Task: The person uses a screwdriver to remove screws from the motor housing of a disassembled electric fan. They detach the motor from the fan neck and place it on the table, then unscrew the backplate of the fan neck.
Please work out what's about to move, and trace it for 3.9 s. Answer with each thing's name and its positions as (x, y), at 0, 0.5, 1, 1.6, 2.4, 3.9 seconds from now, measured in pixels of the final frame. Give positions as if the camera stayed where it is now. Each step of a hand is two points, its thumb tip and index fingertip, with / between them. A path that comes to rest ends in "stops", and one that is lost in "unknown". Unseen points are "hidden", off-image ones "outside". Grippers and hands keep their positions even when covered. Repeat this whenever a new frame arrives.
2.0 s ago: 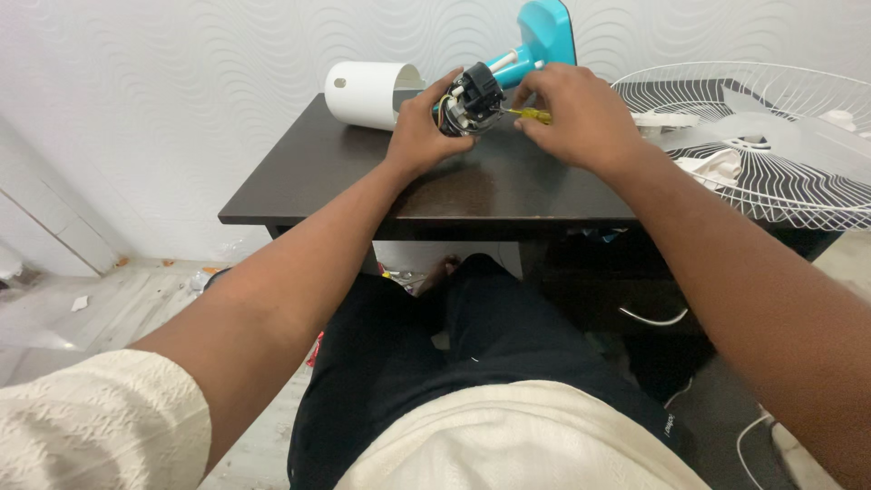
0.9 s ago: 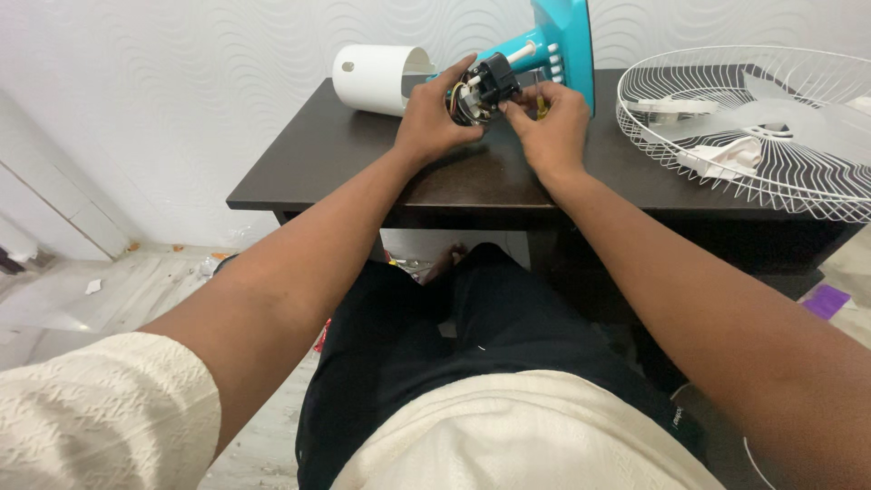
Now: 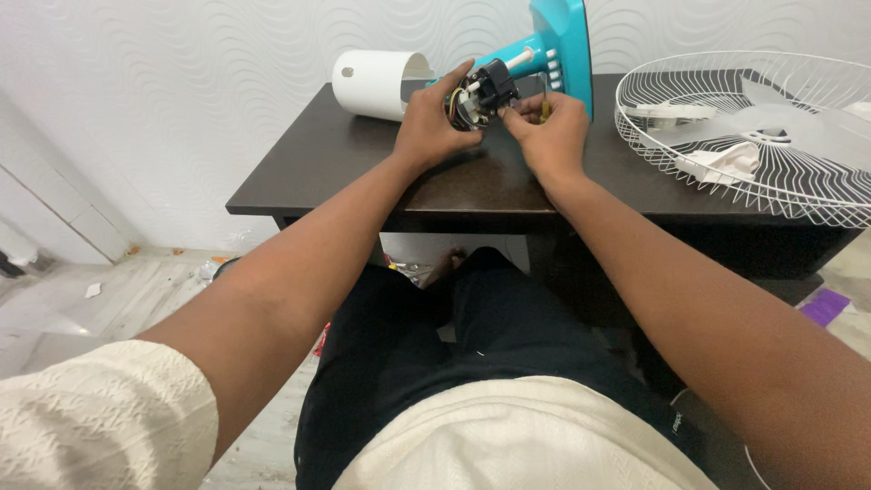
yellow-handled screwdriver: (546, 106) (544, 106) (548, 107) (536, 105) (547, 87) (525, 82)
black and metal fan motor: (480, 95) (480, 97) (481, 99) (468, 83) stops
teal fan base and neck: (547, 52) (547, 52) (547, 52) (547, 51) (547, 45) (548, 33)
left hand: (477, 134)/(474, 58) (476, 134)/(473, 56) (477, 134)/(474, 57) (472, 125)/(454, 51) stops
right hand: (506, 111)/(519, 115) (506, 111)/(515, 113) (506, 110)/(512, 111) (511, 117)/(531, 93) (530, 83)/(537, 82) (518, 67)/(538, 73)

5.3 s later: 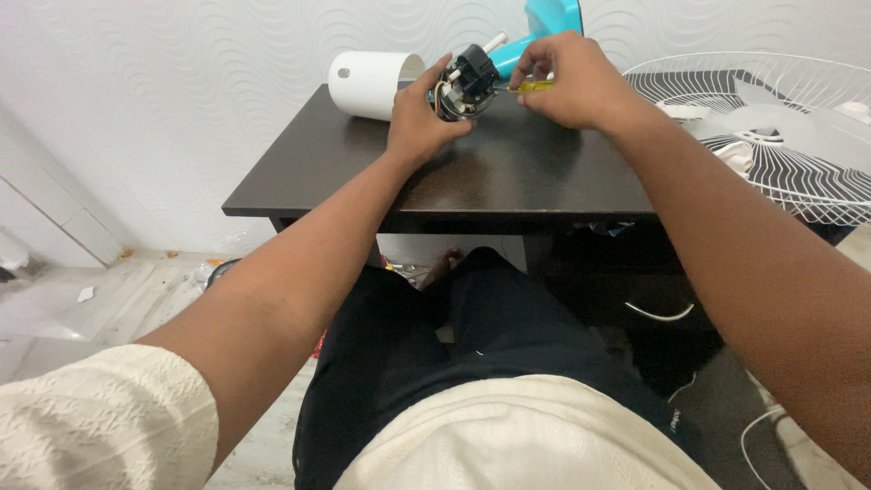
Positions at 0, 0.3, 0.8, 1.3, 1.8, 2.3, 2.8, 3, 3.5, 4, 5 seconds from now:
yellow-handled screwdriver: (529, 86) (530, 93) (527, 83) (515, 88) (528, 95) (524, 97) (524, 96) (524, 95) (546, 97) (737, 2) (693, 67)
black and metal fan motor: (464, 84) (467, 85) (469, 85) (471, 89) (473, 91) (471, 89) (472, 89) (472, 90) (477, 97) (481, 107) (485, 108)
teal fan base and neck: (544, 30) (547, 49) stops
left hand: (470, 124)/(450, 52) (470, 125)/(451, 53) (468, 128)/(456, 52) (470, 130)/(461, 55) (467, 129)/(458, 55) (466, 127)/(455, 54) (467, 127)/(455, 53) (468, 129)/(455, 54) (467, 134)/(460, 58) (470, 142)/(470, 66) (471, 141)/(473, 65)
right hand: (522, 97)/(519, 83) (534, 101)/(532, 94) (491, 98)/(503, 96) (492, 101)/(505, 100) (495, 101)/(502, 102) (490, 99)/(497, 105) (494, 99)/(501, 103) (496, 101)/(505, 106) (510, 106)/(522, 106) (702, 16)/(693, 13) (679, 103)/(688, 86)

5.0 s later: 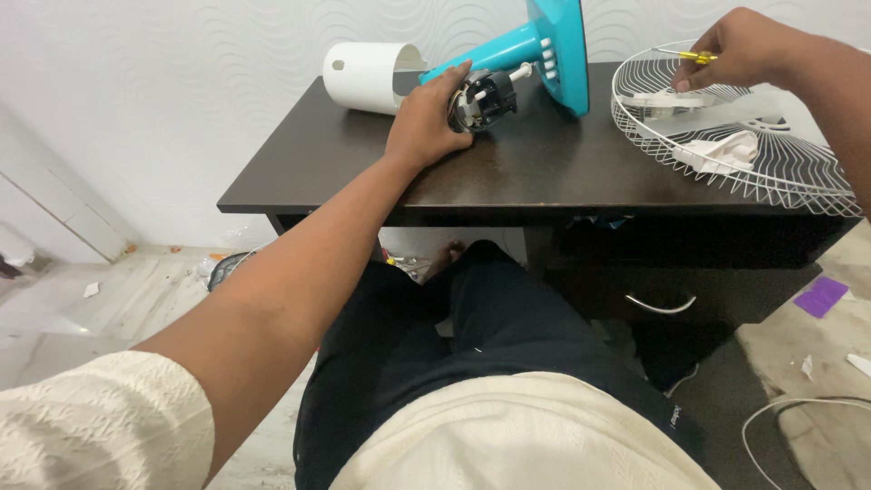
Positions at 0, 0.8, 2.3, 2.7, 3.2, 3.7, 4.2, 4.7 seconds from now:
yellow-handled screwdriver: (693, 56) (666, 64) (645, 73) (660, 59) (692, 69) (693, 61) (533, 104) (514, 121)
right hand: (678, 93)/(688, 76) (652, 95)/(661, 78) (637, 99)/(646, 83) (646, 94)/(658, 70) (677, 97)/(692, 81) (676, 84)/(700, 64) (535, 108)/(530, 104) (516, 119)/(511, 122)

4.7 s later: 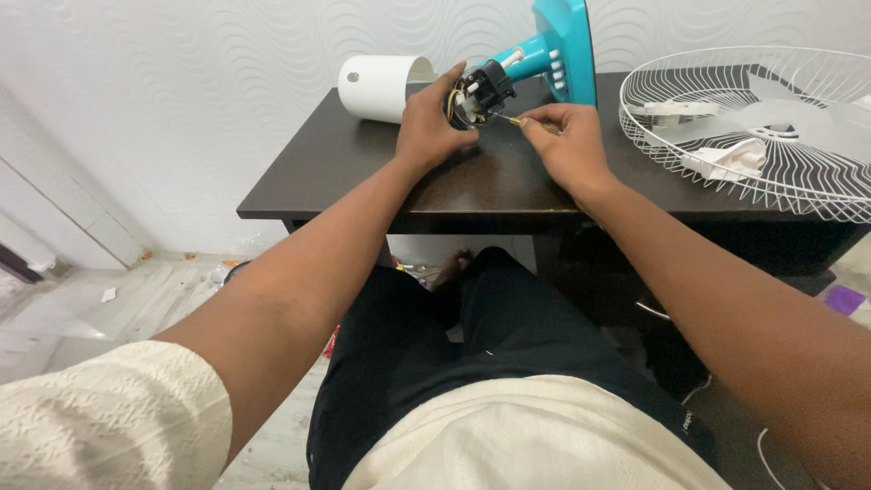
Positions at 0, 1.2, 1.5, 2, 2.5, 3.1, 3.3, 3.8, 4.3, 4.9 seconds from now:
left hand: (473, 132)/(463, 57) (475, 141)/(472, 74) stops
right hand: (524, 121)/(519, 123) (515, 127)/(522, 121) (524, 136)/(517, 126) (539, 129)/(511, 116) (513, 126)/(528, 127) (531, 125)/(516, 119) (516, 134)/(516, 122) (515, 129)/(517, 125) (511, 134)/(533, 125) (518, 123)/(528, 125)

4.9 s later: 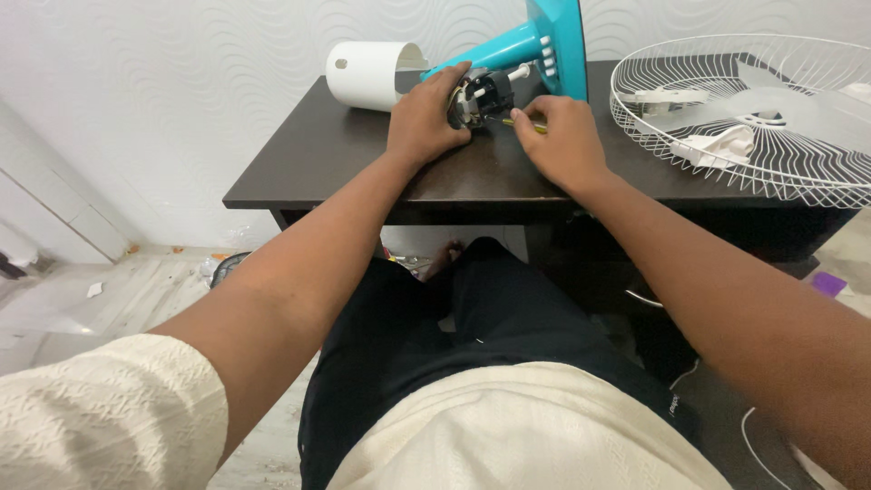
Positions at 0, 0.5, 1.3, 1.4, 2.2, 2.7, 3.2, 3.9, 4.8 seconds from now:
right hand: (512, 113)/(522, 116) (505, 123)/(511, 118) (507, 124)/(513, 120) (518, 135)/(509, 117) (511, 135)/(511, 118) (508, 132)/(513, 107) (508, 123)/(519, 124) stops

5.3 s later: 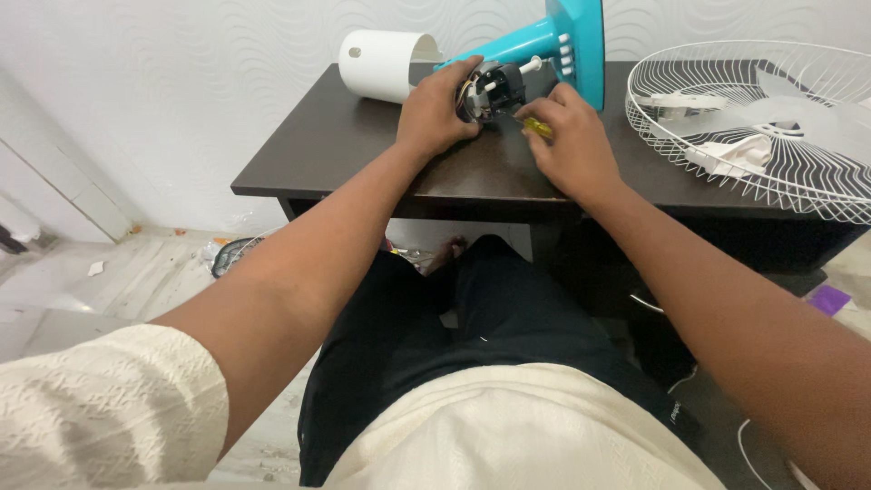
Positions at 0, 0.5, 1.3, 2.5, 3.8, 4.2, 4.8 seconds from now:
yellow-handled screwdriver: (535, 125) (535, 133) (533, 131) (533, 102) (794, 14) (711, 45) (689, 67)
right hand: (525, 132)/(524, 117) (517, 127)/(530, 120) (525, 137)/(529, 122) (499, 119)/(508, 126) (723, 56)/(735, 46) (690, 78)/(689, 71) (686, 95)/(680, 83)

